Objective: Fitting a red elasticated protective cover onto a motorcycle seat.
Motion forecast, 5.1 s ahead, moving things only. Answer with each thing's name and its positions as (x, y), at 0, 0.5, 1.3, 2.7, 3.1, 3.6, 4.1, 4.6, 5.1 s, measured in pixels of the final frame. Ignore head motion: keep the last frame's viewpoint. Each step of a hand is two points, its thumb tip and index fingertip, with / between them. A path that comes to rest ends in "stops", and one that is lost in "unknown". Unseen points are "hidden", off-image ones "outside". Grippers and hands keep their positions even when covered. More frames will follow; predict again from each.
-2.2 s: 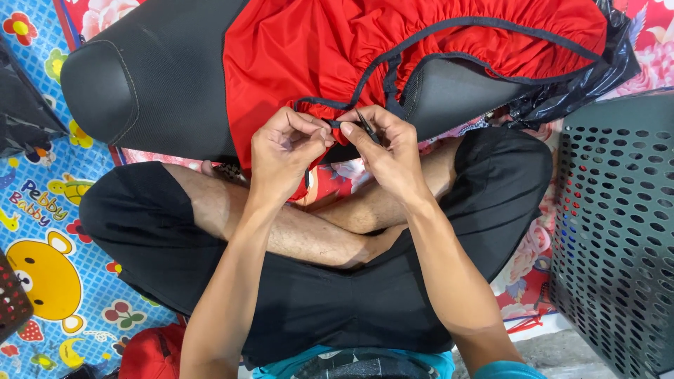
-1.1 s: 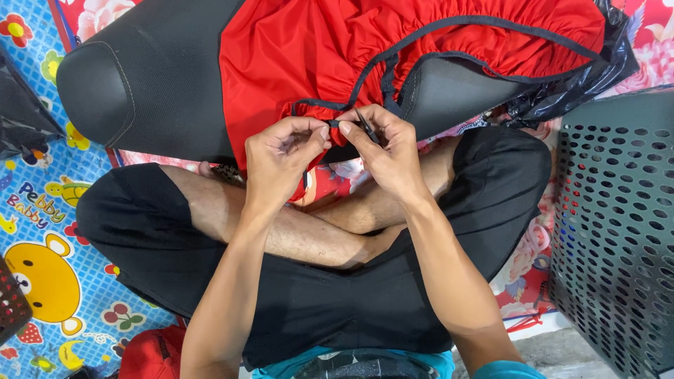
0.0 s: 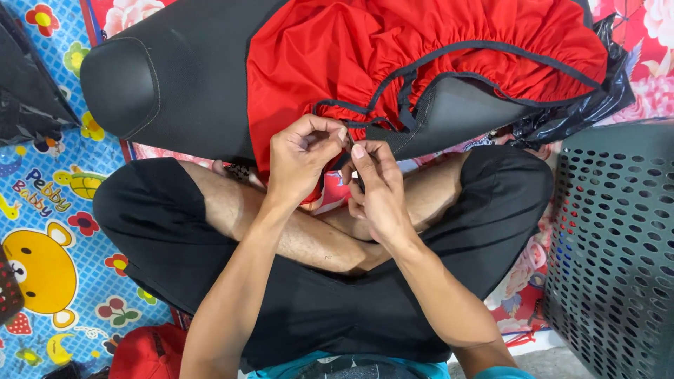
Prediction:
black thread snips: (353, 163) (352, 158) (352, 155) (377, 141) (384, 146) stops
right hand: (361, 145)/(352, 148) (360, 145)/(350, 141) (360, 142)/(351, 139) (377, 135)/(375, 127) (354, 134)/(363, 125) stops

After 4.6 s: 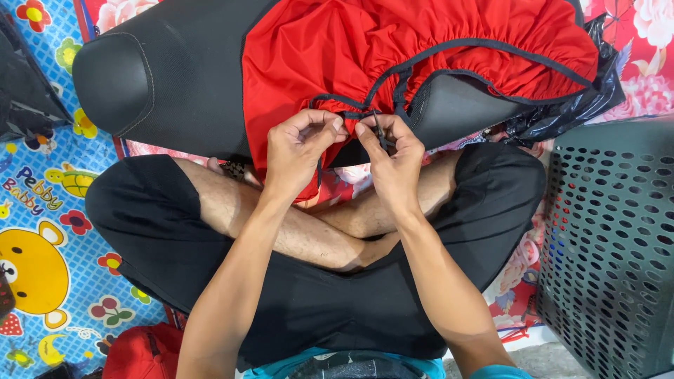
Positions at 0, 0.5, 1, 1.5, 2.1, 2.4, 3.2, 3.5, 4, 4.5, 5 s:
black thread snips: (381, 135) (380, 138) (373, 141) (377, 138) (376, 137) (376, 137) (356, 144) stops
left hand: (338, 124)/(339, 118) (345, 126)/(343, 117) (345, 128)/(343, 119) (348, 127)/(346, 119) (348, 128)/(346, 119) (344, 128)/(345, 120) (344, 131)/(346, 124) (345, 131)/(347, 124) (345, 136)/(345, 130) stops
right hand: (357, 126)/(361, 123) (352, 127)/(359, 125) (347, 137)/(363, 124) (357, 129)/(356, 122) (351, 130)/(353, 124) (355, 129)/(356, 122) (363, 140)/(352, 138) (361, 135)/(351, 131) stops

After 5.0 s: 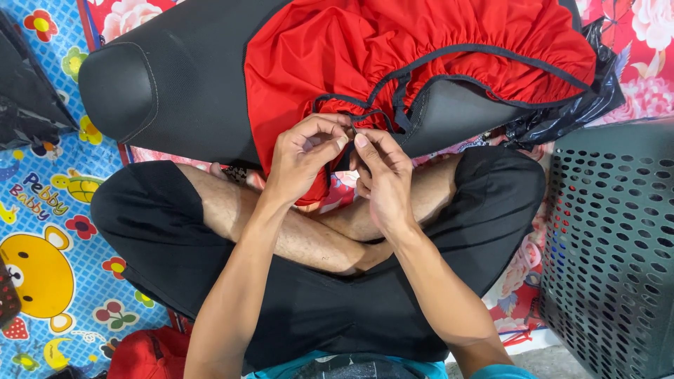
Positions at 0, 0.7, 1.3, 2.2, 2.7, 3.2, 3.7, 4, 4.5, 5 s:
red elasticated seat cover: (386, 71) (387, 68) (389, 70) (391, 64) (395, 68) (394, 68) (394, 69) (391, 72) (399, 68) (429, 68)
black thread snips: (356, 147) (387, 136) (389, 129) (388, 127) (404, 126) (406, 120) (408, 122) (390, 125) (441, 98) (457, 116)
left hand: (345, 142)/(345, 138) (343, 144)/(346, 141) (355, 190)/(349, 195) (345, 130)/(329, 121) (295, 125)/(289, 132) (282, 119)/(281, 137) (280, 128)/(280, 149) (304, 160)/(290, 134) (273, 126)/(270, 122) (273, 154)/(270, 168)
right hand: (362, 137)/(353, 133) (359, 125)/(366, 119) (361, 118)/(366, 114) (370, 124)/(379, 104) (377, 125)/(375, 129) (383, 115)/(383, 127) (379, 120)/(384, 133) (364, 129)/(370, 113) (395, 95)/(410, 90) (470, 83)/(482, 80)

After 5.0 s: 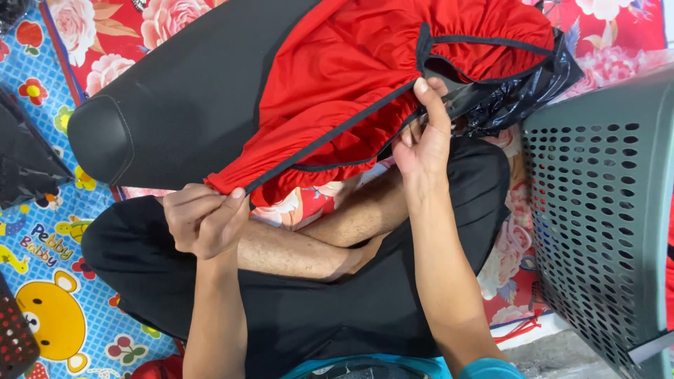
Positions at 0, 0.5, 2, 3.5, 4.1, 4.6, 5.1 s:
red elasticated seat cover: (374, 79) (381, 77) (372, 77) (368, 78) (368, 75) (357, 79) (369, 79)
black thread snips: (417, 118) (424, 114) (412, 127) (434, 80) (304, 192) (312, 196) (329, 163)
left hand: (243, 177)/(241, 190) (239, 158)/(224, 158) (246, 150)/(242, 174) (196, 148)/(206, 157) (200, 136)/(213, 123) (156, 131)/(163, 113) (226, 125)/(210, 132)
right hand: (421, 86)/(433, 81) (432, 78)/(444, 74) (402, 110)/(410, 117) (407, 74)/(408, 79) (293, 182)/(285, 168) (302, 179)/(309, 178) (304, 167)/(298, 167)

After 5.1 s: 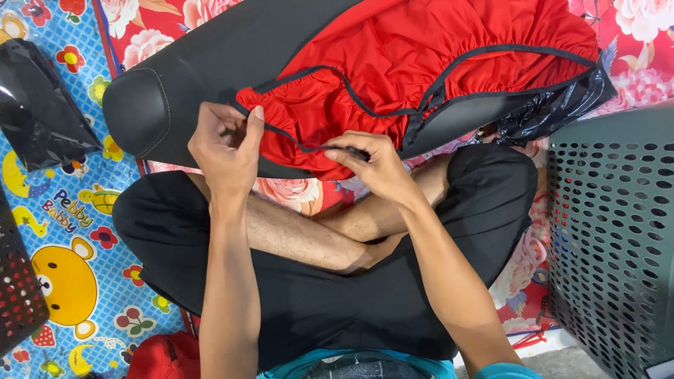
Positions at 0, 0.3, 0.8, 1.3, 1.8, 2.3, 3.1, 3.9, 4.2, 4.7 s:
red elasticated seat cover: (409, 74) (409, 72) (410, 75) (375, 77) (344, 74) (349, 69) (328, 68) (322, 73) (324, 74) (326, 69)
black thread snips: (356, 154) (364, 145) (372, 140) (462, 113) (418, 114) (403, 109) (409, 102) (413, 109) (409, 108) (414, 112)
left hand: (259, 107)/(242, 113) (278, 133)/(283, 100) (251, 135)/(263, 148) (121, 131)/(131, 115) (96, 132)/(111, 107) (266, 92)/(261, 106) (229, 115)/(229, 102) (278, 115)/(284, 128) (328, 116)/(321, 126) (296, 104)/(303, 100)
right hand: (331, 156)/(326, 155) (343, 149)/(346, 161) (353, 141)/(359, 156) (440, 89)/(442, 101) (400, 101)/(406, 95) (384, 94)/(390, 68) (387, 88)/(378, 64) (377, 107)/(384, 98) (372, 110)/(382, 104) (380, 101)/(393, 90)

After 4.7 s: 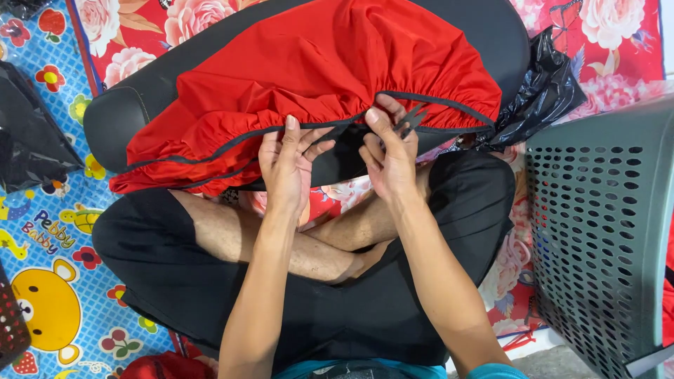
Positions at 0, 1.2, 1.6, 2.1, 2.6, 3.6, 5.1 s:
red elasticated seat cover: (318, 84) (334, 92) (331, 94) stops
black thread snips: (405, 123) (392, 131) (389, 133) (389, 129) (389, 130) (343, 147) (345, 145)
left hand: (290, 119)/(297, 114) (343, 135)/(345, 126) (337, 139)/(339, 134) (326, 141)/(325, 136) (324, 139)/(324, 136) (324, 133)/(324, 130) (328, 134)/(328, 130)
right hand: (372, 113)/(384, 102) (356, 124)/(357, 130) (350, 121)/(355, 124) (350, 119)/(354, 125) (355, 116)/(357, 124) (349, 145)/(339, 146) (350, 141)/(341, 144)

